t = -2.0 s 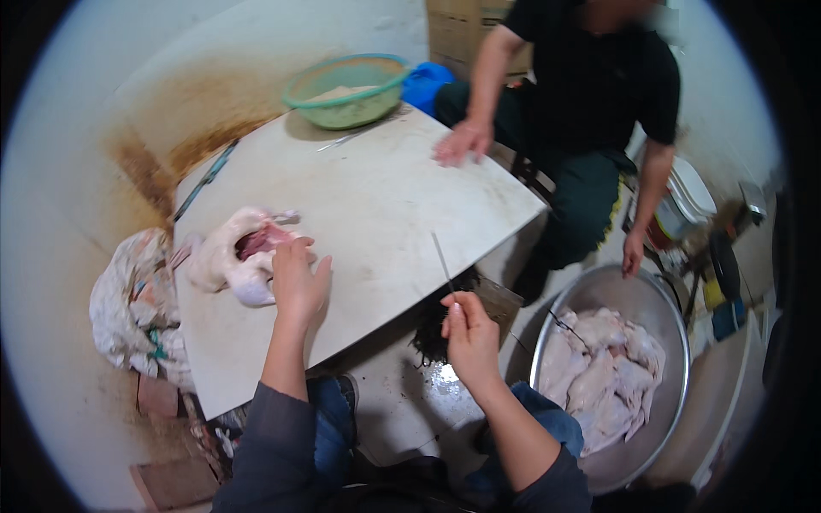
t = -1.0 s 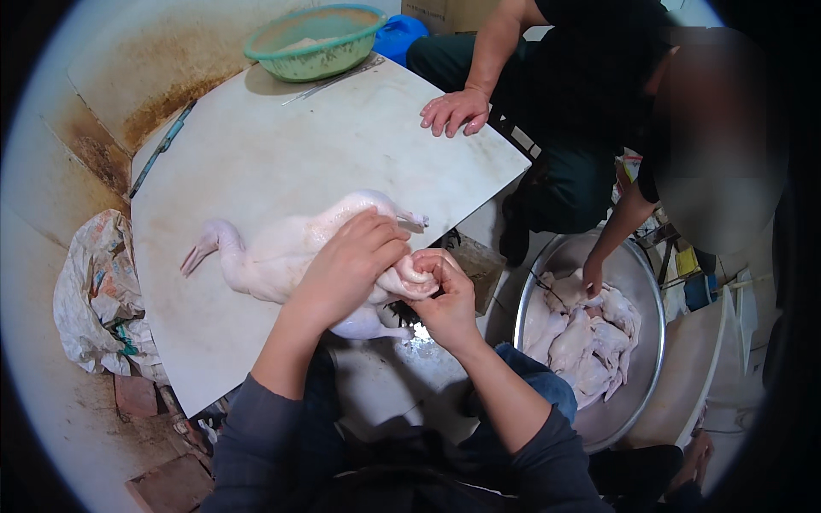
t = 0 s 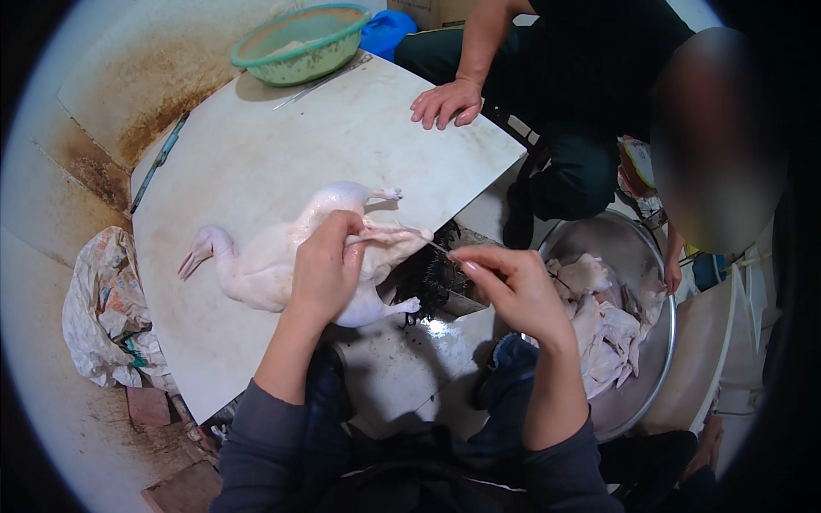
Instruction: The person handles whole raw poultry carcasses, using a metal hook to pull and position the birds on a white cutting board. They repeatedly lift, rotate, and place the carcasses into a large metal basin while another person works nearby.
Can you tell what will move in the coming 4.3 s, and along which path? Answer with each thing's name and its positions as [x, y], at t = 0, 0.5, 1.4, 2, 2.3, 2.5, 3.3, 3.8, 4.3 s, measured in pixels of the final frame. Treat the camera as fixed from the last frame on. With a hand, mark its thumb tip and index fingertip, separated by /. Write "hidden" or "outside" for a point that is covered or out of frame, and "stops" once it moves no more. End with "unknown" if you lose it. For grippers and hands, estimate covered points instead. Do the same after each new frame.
thin metal skewer: [437, 246] [436, 252] [423, 259] [422, 265] [421, 281] [424, 270] [415, 260] [411, 269] [421, 264]
left hand: [364, 244]/[363, 227] [366, 245]/[381, 233] [363, 249]/[362, 230] [361, 248]/[365, 233] [358, 260]/[365, 241] [367, 250]/[365, 236] [357, 241]/[360, 224] [366, 234]/[359, 223] [363, 246]/[362, 239]
right hand: [469, 265]/[460, 256] [470, 276]/[462, 261] [440, 271]/[434, 259] [435, 276]/[425, 265] [436, 286]/[427, 274] [437, 276]/[429, 265] [421, 273]/[410, 265] [422, 281]/[413, 274] [430, 273]/[418, 276]

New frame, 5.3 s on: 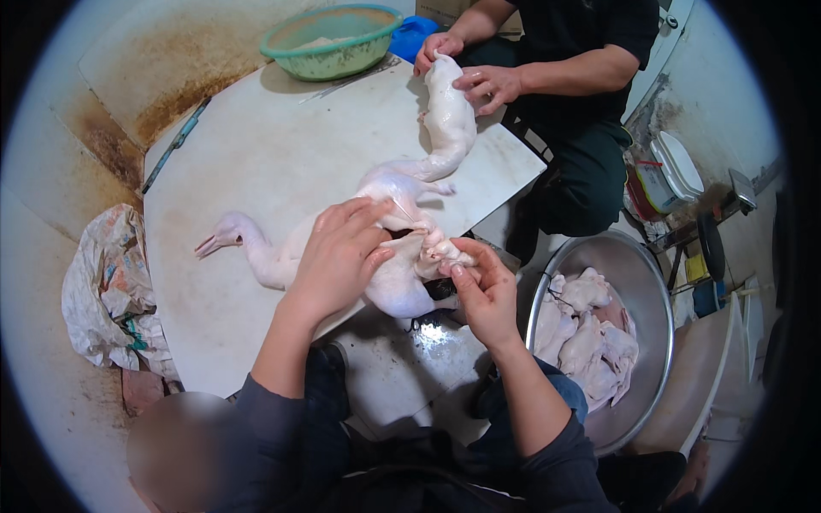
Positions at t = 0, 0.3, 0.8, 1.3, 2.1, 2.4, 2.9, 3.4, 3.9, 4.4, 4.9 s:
whole raw duck carcass: [357, 246] [355, 246] [348, 243] [346, 248] [353, 254] [413, 247] [378, 231] [283, 225] [311, 217] [324, 229] [324, 229]
black metal double hook: hidden hidden hidden hidden hidden hidden hidden hidden [457, 300] [437, 302] [394, 305]
left hand: [388, 249]/[389, 234] [380, 244]/[380, 232] [378, 228]/[380, 218] [387, 236]/[387, 223] [363, 244]/[362, 238] [376, 269]/[372, 216] [367, 240]/[356, 196] [297, 229]/[290, 214] [304, 239]/[297, 202] [404, 332]/[436, 285] [408, 252]/[418, 225]
right hand: [452, 269]/[451, 243] [451, 274]/[447, 252] [454, 272]/[448, 252] [445, 273]/[444, 248] [442, 278]/[436, 256] [439, 251]/[449, 236] [361, 282]/[392, 234] [433, 332]/[434, 331] [460, 307]/[462, 313] [480, 303]/[464, 312] [405, 328]/[400, 341]

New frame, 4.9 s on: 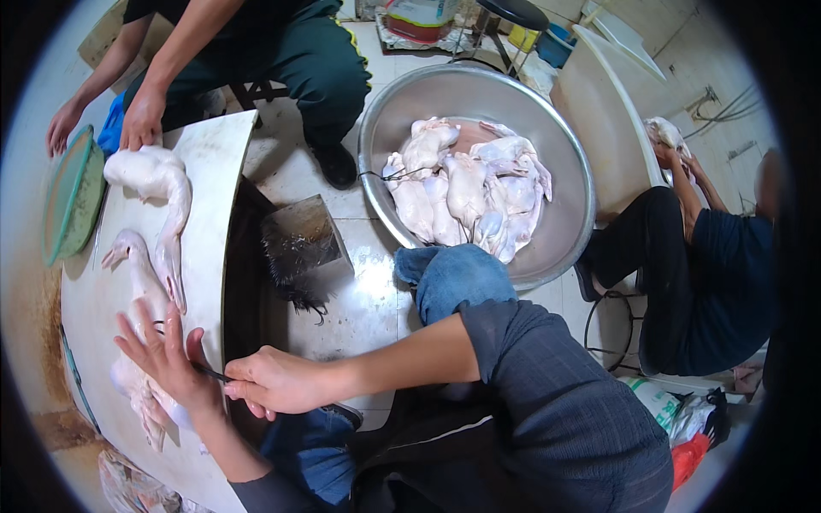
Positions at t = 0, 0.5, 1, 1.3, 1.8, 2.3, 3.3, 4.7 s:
whole raw duck carcass: [146, 359] [151, 339] [157, 356] [164, 346] [162, 354] [147, 345] [144, 347] [143, 363]
black metal double hook: [205, 369] [214, 298] [198, 310] [199, 308] [206, 293] [208, 329] [251, 363] [227, 319]
left hand: [181, 324]/[158, 307] [148, 349]/[121, 331] [161, 342]/[151, 341] [157, 314]/[155, 313] [127, 371]/[137, 358] [134, 346]/[136, 329] [170, 354]/[138, 337] [203, 328]/[193, 314]
right hand: [227, 376]/[241, 384] [237, 340]/[222, 319] [226, 338]/[213, 323] [223, 337]/[220, 328] [232, 339]/[236, 329] [219, 347]/[209, 347] [253, 344]/[256, 356] [245, 326]/[262, 329]

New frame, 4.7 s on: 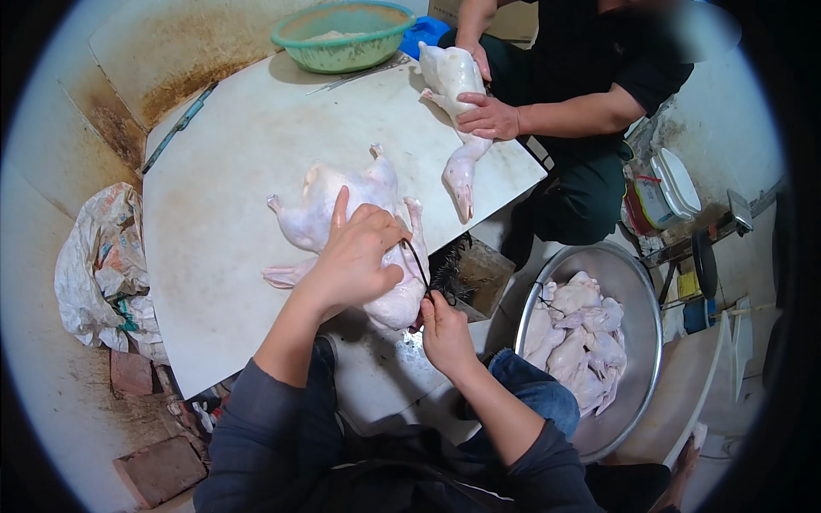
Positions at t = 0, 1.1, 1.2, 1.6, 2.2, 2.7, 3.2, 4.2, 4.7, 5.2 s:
whole raw duck carcass: [357, 233] [386, 263] [384, 262] [465, 267] [582, 381] [578, 418] stops
black metal double hook: [422, 280] [412, 291] [411, 289] [560, 260] [556, 390] [547, 436] stops
left hand: [400, 263]/[399, 244] [368, 239]/[366, 225] [363, 231]/[363, 220] [348, 215]/[346, 203] [348, 226]/[347, 217] [351, 232]/[350, 219] [370, 250]/[371, 233] [431, 306]/[438, 280] [399, 260]/[397, 255] [434, 238]/[424, 234]
right hand: [422, 297]/[421, 309] [386, 292]/[369, 335] [385, 290]/[373, 335] [541, 252]/[548, 272] [553, 425]/[553, 425] [510, 439]/[531, 439] [480, 292]/[478, 287] [512, 301]/[517, 294] [408, 272]/[417, 264] [505, 244]/[497, 257]

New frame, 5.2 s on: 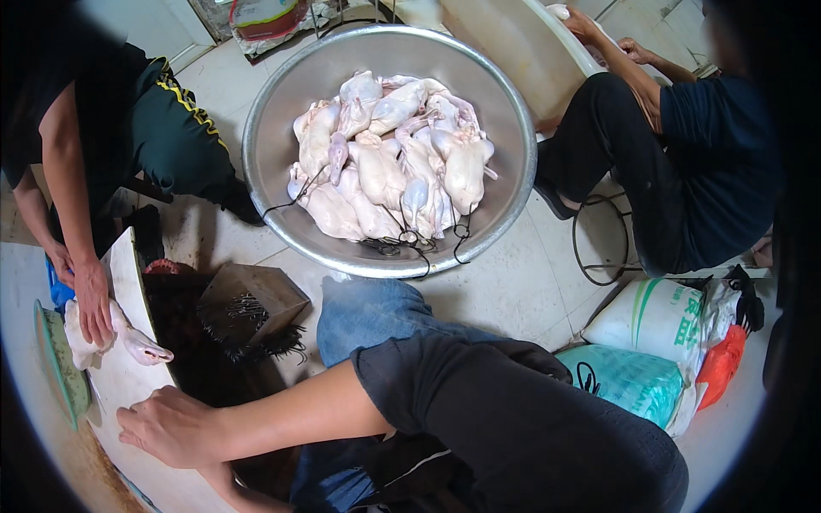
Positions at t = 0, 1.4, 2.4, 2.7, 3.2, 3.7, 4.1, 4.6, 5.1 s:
left hand: [169, 403]/[170, 405] [157, 468]/[155, 459] [157, 469]/[160, 460] [156, 467]/[159, 457] [158, 461]/[163, 457] [162, 455]/[167, 454] [162, 445]/[169, 442] [163, 454]/[169, 448] [164, 462]/[172, 457]
right hand: [134, 433]/[148, 426] [190, 447]/[197, 441] [189, 447]/[197, 431] [187, 446]/[197, 427] [188, 445]/[198, 426] [190, 445]/[201, 424] [189, 439]/[202, 413] [196, 448]/[205, 422] [196, 447]/[205, 419]

